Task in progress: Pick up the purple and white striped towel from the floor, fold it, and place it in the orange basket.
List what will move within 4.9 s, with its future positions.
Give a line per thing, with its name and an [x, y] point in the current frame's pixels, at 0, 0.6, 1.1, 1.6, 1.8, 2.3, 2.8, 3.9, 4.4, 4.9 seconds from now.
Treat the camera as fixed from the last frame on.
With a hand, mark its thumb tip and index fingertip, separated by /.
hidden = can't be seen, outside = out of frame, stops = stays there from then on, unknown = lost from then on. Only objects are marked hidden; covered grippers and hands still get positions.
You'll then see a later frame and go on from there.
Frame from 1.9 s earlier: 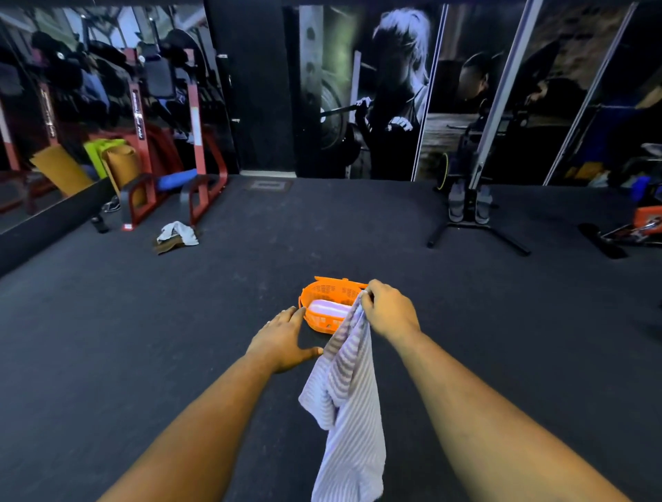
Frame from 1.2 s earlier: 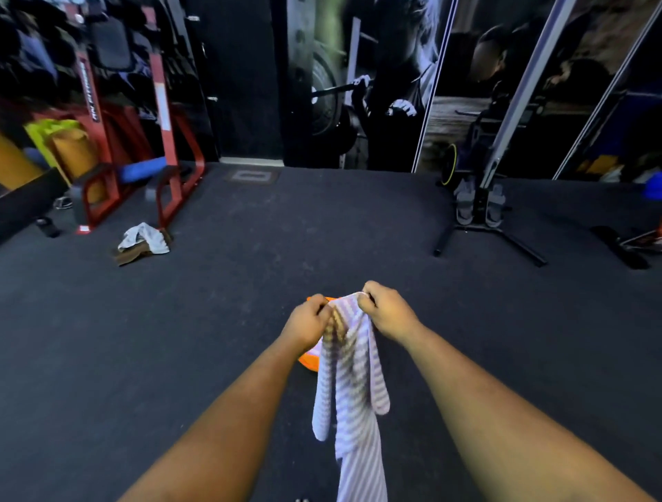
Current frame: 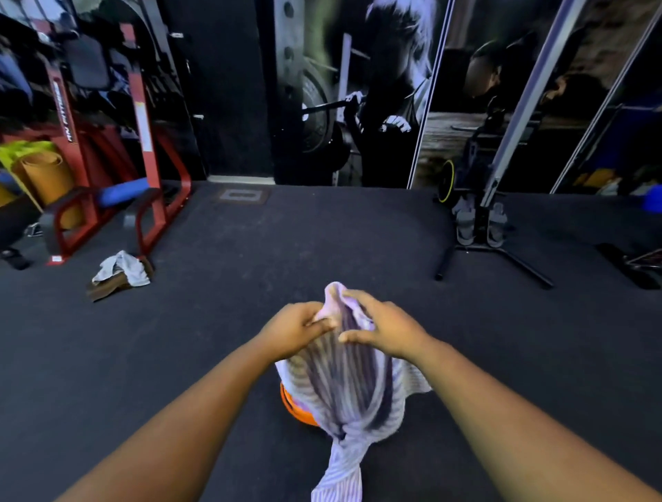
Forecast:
purple and white striped towel: [346, 388] [331, 396] [326, 395] [334, 398] [355, 401] [368, 399] [349, 405] [332, 392] [352, 355] [366, 306]
left hand: [333, 324]/[318, 332] [282, 324]/[280, 336] [287, 310]/[289, 310] [339, 332]/[336, 329] [351, 350]/[355, 316] [318, 340]/[319, 343] [342, 332]/[342, 332] [268, 274]/[277, 276] [252, 224]/[259, 223] [277, 177]/[284, 180]
right hand: [341, 337]/[345, 303] [356, 314]/[370, 328] [364, 356]/[378, 353] [357, 337]/[363, 305] [371, 334]/[374, 333] [405, 334]/[413, 336] [361, 348]/[362, 341] [383, 351]/[416, 356] [472, 243]/[487, 254] [478, 202]/[481, 202]

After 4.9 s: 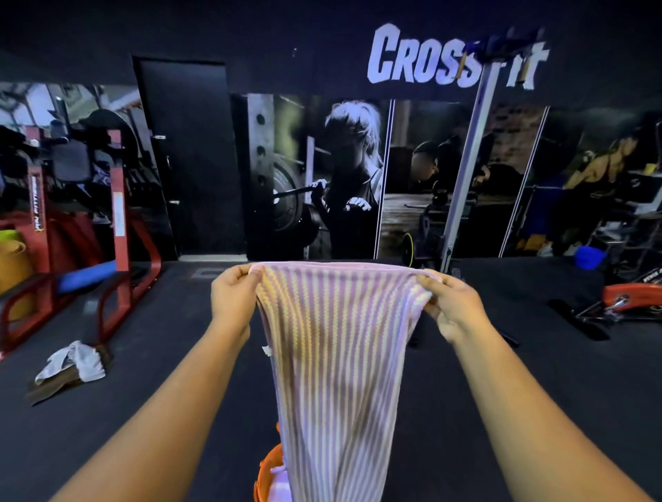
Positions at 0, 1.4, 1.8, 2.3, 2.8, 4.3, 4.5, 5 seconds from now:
purple and white striped towel: [337, 378] [341, 413] [330, 410] [323, 395] [334, 387] [326, 473] [333, 470] [338, 448]
left hand: [255, 268]/[261, 270] [349, 323]/[345, 299] [319, 298]/[326, 290] [309, 276]/[316, 271] [297, 255]/[304, 251] [335, 400]/[331, 380] [336, 411]/[339, 405] [324, 357]/[313, 371]
right hand: [420, 280]/[422, 279] [351, 304]/[334, 312] [359, 321]/[356, 302] [359, 312]/[356, 282] [379, 265]/[387, 261] [361, 397]/[357, 393] [368, 381]/[363, 387] [367, 359]/[375, 379]

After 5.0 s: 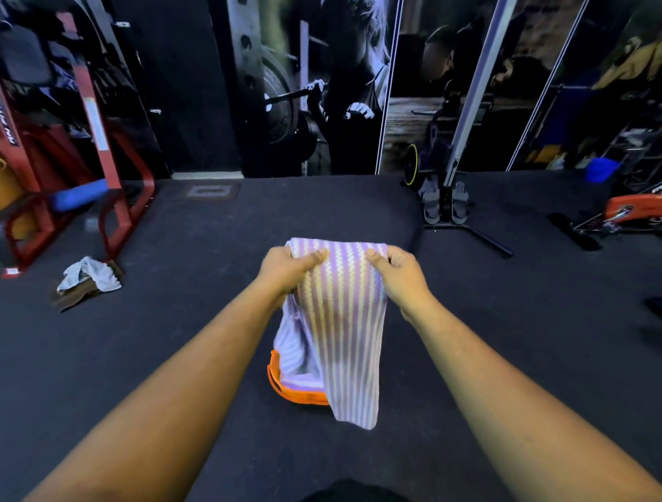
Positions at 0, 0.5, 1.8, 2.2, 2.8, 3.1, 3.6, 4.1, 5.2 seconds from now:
purple and white striped towel: [339, 326] [331, 332] [331, 329] [340, 336] [334, 310] [332, 310] [335, 329] [336, 296] [346, 366]
left hand: [325, 249]/[314, 264] [323, 250]/[320, 261] [318, 260]/[306, 273] [318, 239]/[294, 244] [309, 258]/[309, 231] [312, 241]/[302, 212] [313, 249]/[310, 231] [321, 221]/[312, 223] [325, 315]/[313, 308]
right hand: [368, 249]/[375, 269] [355, 251]/[356, 256] [361, 271]/[356, 268] [365, 255]/[370, 257] [372, 265]/[378, 245] [373, 257]/[380, 241] [374, 259]/[381, 241] [384, 236]/[391, 234] [371, 322]/[380, 319]

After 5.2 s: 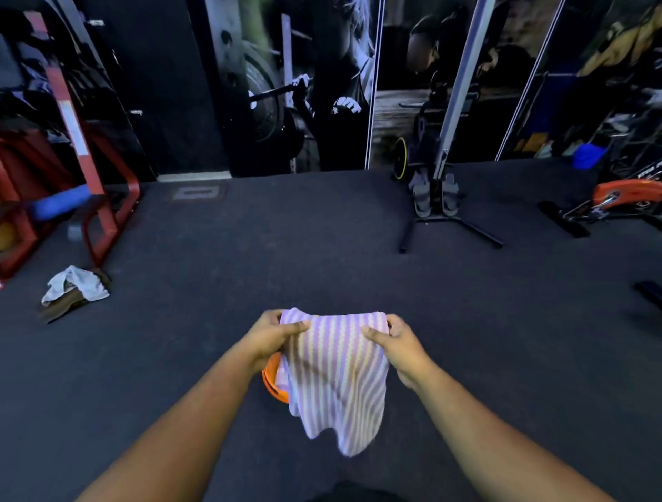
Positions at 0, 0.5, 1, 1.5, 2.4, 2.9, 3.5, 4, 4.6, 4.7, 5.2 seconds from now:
purple and white striped towel: [336, 375] [325, 341] [310, 320] [284, 309] [305, 296] [309, 356] [309, 363] [309, 380] [304, 346] stops
left hand: [313, 323]/[300, 315] [304, 318]/[303, 278] [270, 272]/[269, 259] [252, 278]/[252, 274] [253, 284]/[267, 298] [285, 350]/[280, 354] [298, 361]/[295, 348] [302, 388]/[300, 362] [291, 341]/[286, 324] [289, 332]/[286, 315] [313, 352]/[335, 324]
right hand: [361, 327]/[370, 324] [360, 316]/[357, 289] [339, 240]/[338, 238] [333, 316]/[338, 333] [320, 286]/[326, 293] [327, 354]/[335, 350] [318, 358]/[330, 345] [309, 385]/[323, 364] [309, 333]/[330, 327] [305, 323]/[329, 320] [327, 357]/[370, 357]

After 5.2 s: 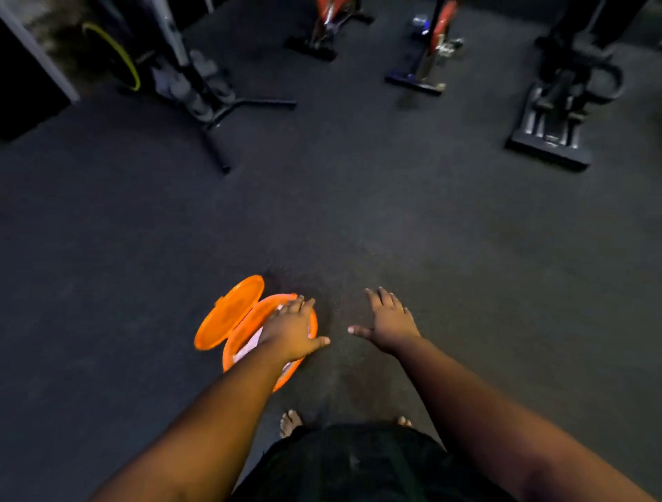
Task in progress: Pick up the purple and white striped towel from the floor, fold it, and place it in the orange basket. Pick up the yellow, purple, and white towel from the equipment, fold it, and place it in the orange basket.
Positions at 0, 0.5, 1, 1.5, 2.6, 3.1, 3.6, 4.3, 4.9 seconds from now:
left hand: [336, 337]/[316, 294] [633, 362]/[616, 298] outside outside outside outside outside outside outside
right hand: [352, 327]/[374, 286] [651, 365]/outside outside outside outside outside outside outside outside

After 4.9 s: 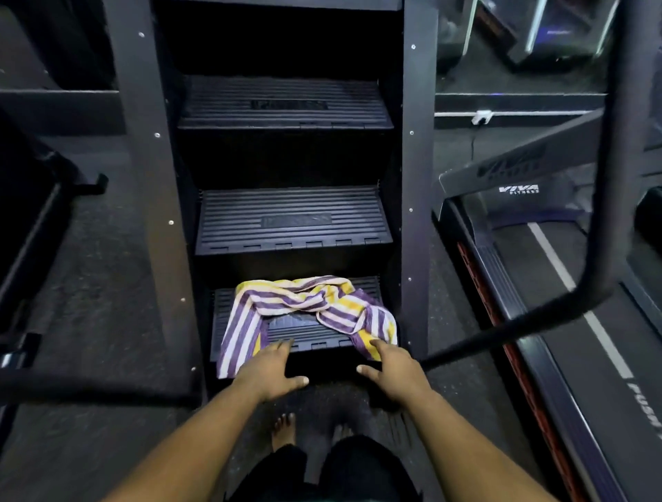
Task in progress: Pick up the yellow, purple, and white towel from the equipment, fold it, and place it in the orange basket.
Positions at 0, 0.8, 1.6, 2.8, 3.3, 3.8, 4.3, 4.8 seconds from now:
yellow, purple and white striped towel: [308, 297] [290, 300] outside hidden hidden hidden hidden hidden
left hand: [309, 376]/[289, 333] [313, 352]/[286, 334] outside unknown
right hand: [359, 366]/[373, 340] [342, 323]/[346, 325] outside unknown

